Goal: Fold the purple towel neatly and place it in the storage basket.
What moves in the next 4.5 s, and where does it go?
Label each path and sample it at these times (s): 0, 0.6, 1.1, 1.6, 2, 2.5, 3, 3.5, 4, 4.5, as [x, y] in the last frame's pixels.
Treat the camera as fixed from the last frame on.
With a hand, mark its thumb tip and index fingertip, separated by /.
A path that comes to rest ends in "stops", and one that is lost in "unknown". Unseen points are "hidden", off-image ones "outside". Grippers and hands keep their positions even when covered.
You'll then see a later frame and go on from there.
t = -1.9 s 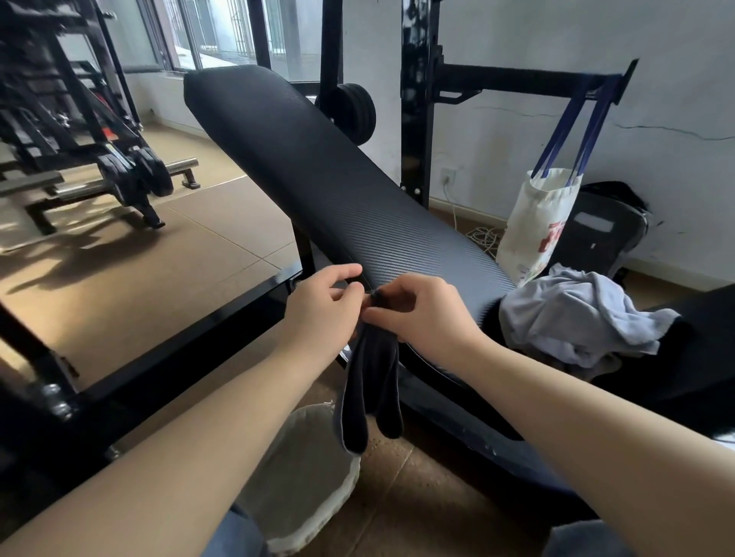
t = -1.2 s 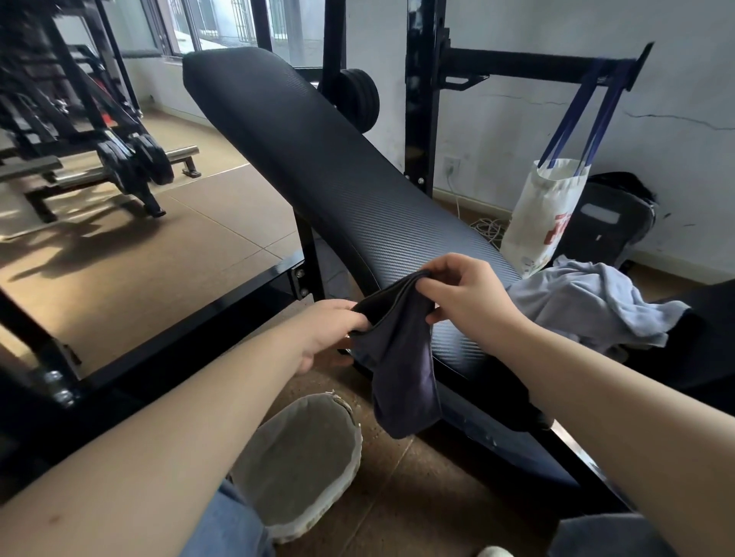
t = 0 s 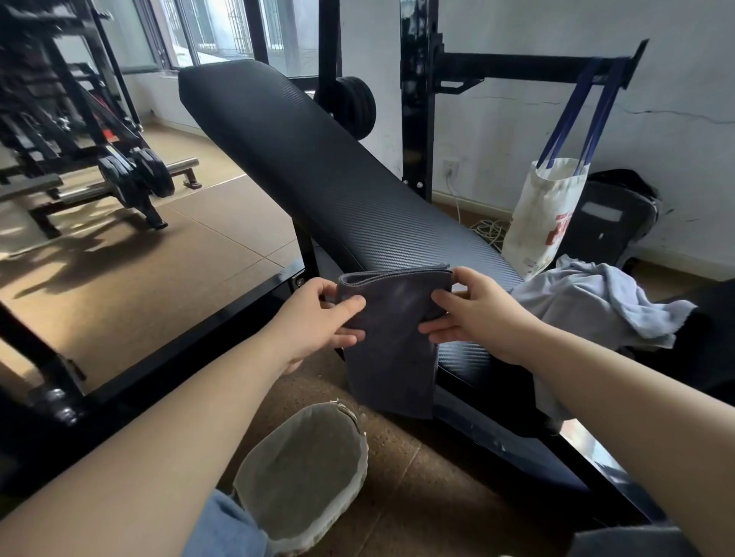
purple towel: [390, 341] [391, 343] [385, 351] [388, 341] [385, 330] [373, 307] [382, 312] [381, 314] [363, 314] [308, 339]
left hand: [360, 303]/[349, 292] [357, 317]/[356, 276] [352, 307]/[356, 294] [356, 291]/[353, 289] [344, 269]/[333, 264] [329, 250]/[345, 243] [345, 293]/[356, 257] [350, 284]/[348, 254] [310, 271]/[322, 259] [272, 355]/[262, 281]
right hand: [431, 293]/[432, 293] [434, 314]/[423, 282] [434, 313]/[420, 298] [435, 291]/[428, 286] [428, 271]/[430, 267] [404, 266]/[398, 257] [415, 295]/[401, 262] [421, 299]/[411, 264] [409, 268]/[404, 247] [339, 347]/[320, 282]

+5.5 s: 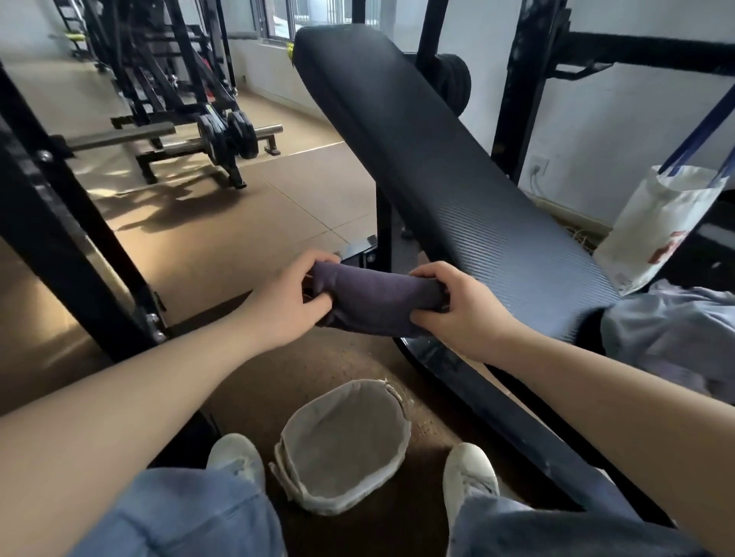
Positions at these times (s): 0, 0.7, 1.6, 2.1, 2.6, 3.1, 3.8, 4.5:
purple towel: [377, 300] [349, 379] [329, 403] [330, 414] [324, 430] [309, 454] [309, 460] [309, 461]
left hand: [327, 294]/[337, 258] [322, 393]/[319, 350] [331, 409]/[307, 382] [334, 424]/[307, 380] [315, 427]/[300, 391] [298, 452]/[293, 403] [294, 455]/[293, 403] [297, 445]/[291, 405]
right hand: [412, 313]/[408, 273] [376, 387]/[367, 355] [338, 410]/[342, 395] [334, 407]/[339, 377] [332, 429]/[321, 396] [321, 459]/[306, 424] [311, 479]/[302, 428] [321, 482]/[296, 444]

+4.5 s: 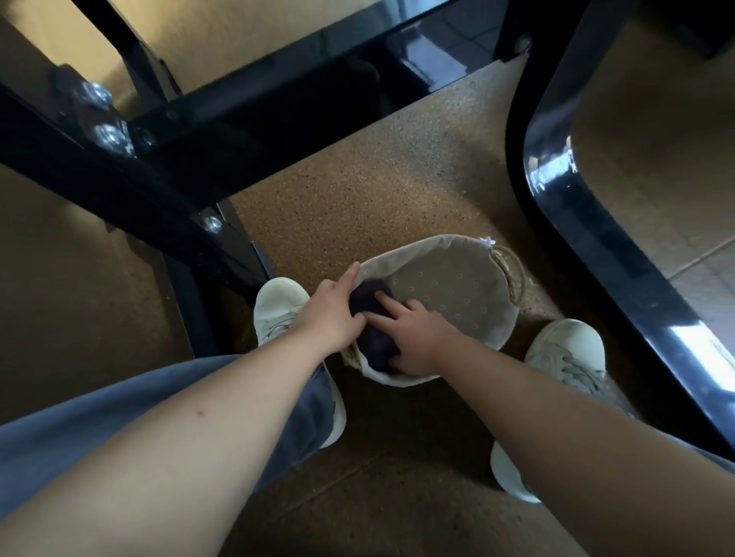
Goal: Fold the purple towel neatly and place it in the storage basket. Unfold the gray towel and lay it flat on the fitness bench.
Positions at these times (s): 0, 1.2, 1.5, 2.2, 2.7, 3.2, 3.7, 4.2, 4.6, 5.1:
purple towel: [376, 327] [388, 337] stops
left hand: [363, 310]/[355, 257] outside unknown
right hand: [390, 355]/[361, 306] outside unknown

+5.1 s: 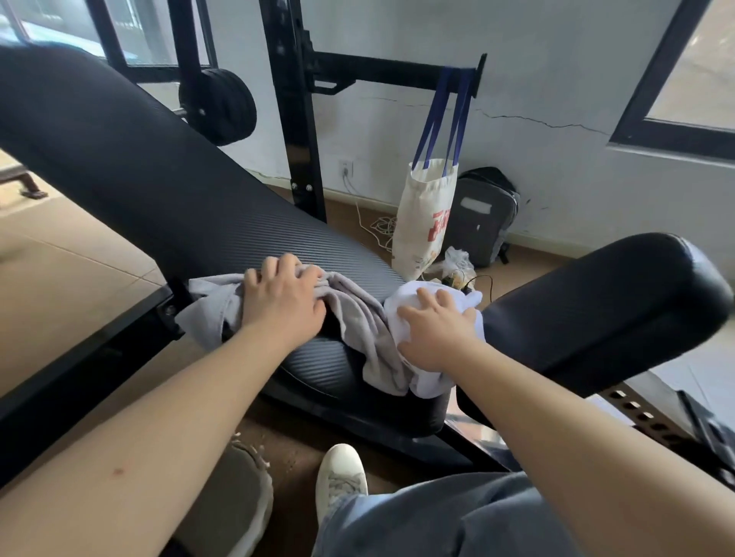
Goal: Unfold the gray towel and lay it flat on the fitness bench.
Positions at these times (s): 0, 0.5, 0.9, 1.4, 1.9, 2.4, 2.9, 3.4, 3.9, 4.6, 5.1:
gray towel: [327, 304] [325, 319] [286, 353] [240, 357] [198, 386] [91, 501] [165, 450] [140, 460] [182, 478] [137, 499] [165, 414]
pale lavender-white towel: [434, 333] [421, 445] stops
left hand: [317, 293]/[312, 272] [302, 298]/[317, 272] [257, 334]/[244, 299] [193, 337]/[167, 311] [50, 351]/[38, 351] [97, 305]/[62, 305] [48, 306]/[51, 312] [106, 340]/[106, 307] [73, 298]/[137, 289] [98, 237]/[102, 233] [50, 340]/[39, 334]
right hand: [405, 339]/[400, 315] [336, 288]/[337, 254] [286, 269]/[270, 270] [228, 260]/[215, 265] [288, 254]/[262, 256] [95, 343]/[58, 301] [131, 326]/[63, 332] [156, 231]/[114, 225] [75, 267]/[37, 243] [35, 232]/[85, 239] [235, 135]/[204, 117]

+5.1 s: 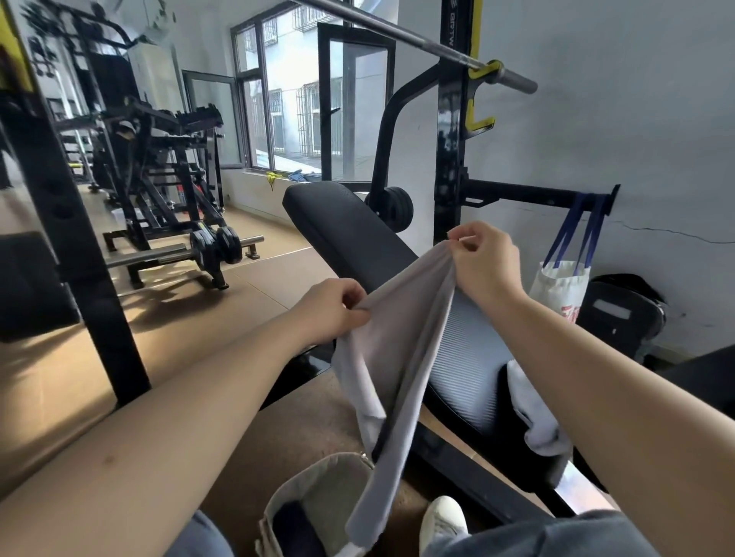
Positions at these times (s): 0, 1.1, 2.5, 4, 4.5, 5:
gray towel: [393, 368] [432, 327] [408, 306] [389, 297] [411, 309] [411, 309]
left hand: [366, 315]/[365, 310] [353, 168]/[360, 168] [334, 211]/[333, 214] [349, 235]/[339, 213] [366, 244]/[360, 227] [416, 291]/[415, 273]
right hand: [461, 240]/[450, 232] [572, 161]/[559, 155] [411, 223]/[413, 200] [373, 216]/[376, 218] [413, 225]/[420, 217] [461, 279]/[471, 269]

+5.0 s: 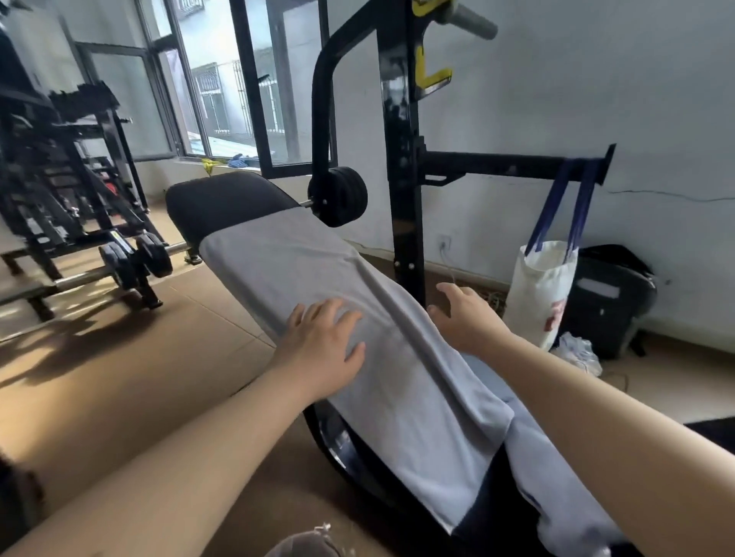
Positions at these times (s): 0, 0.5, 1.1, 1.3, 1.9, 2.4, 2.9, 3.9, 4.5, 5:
gray towel: [367, 345] [351, 336] [353, 339] [356, 339] [352, 338] [350, 336] [341, 332] [352, 338] [353, 329] [350, 322]
left hand: [363, 340]/[361, 307] [424, 437]/[423, 404] [444, 450]/[441, 405] [445, 450]/[440, 406] [446, 452]/[441, 406] [448, 450]/[445, 406] [480, 490]/[474, 429] [446, 491]/[484, 482] [380, 368]/[383, 370] [297, 298]/[302, 308]
right hand: [430, 306]/[441, 285] [485, 389]/[485, 363] [504, 377]/[505, 375] [500, 384]/[518, 375] [493, 403]/[484, 386] [511, 381]/[513, 366] [541, 384]/[513, 366] [545, 372]/[520, 357] [501, 308]/[495, 306] [445, 253]/[438, 248]

